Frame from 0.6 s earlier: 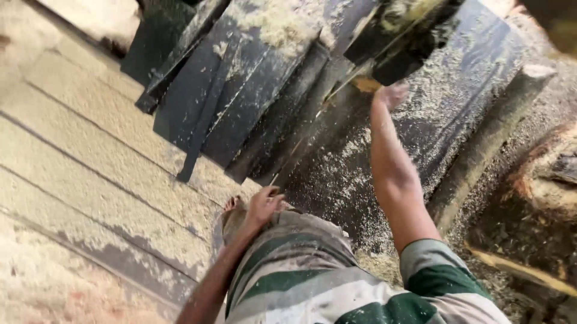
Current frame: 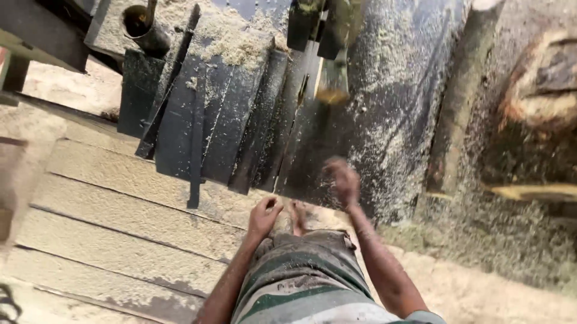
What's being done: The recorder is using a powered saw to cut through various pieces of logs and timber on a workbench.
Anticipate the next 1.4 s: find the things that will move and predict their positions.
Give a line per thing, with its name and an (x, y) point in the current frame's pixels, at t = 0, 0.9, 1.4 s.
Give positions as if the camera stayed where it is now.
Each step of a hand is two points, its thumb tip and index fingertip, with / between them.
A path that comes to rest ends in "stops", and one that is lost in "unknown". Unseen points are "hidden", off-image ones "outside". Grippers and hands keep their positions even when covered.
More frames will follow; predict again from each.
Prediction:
bark-covered log piece: (333, 76) (309, 189) (309, 170)
left hand: (282, 207)/(276, 199) (290, 248)/(269, 229) (301, 233)/(287, 212)
right hand: (338, 166)/(326, 166) (301, 244)/(317, 233) (307, 219)/(319, 209)

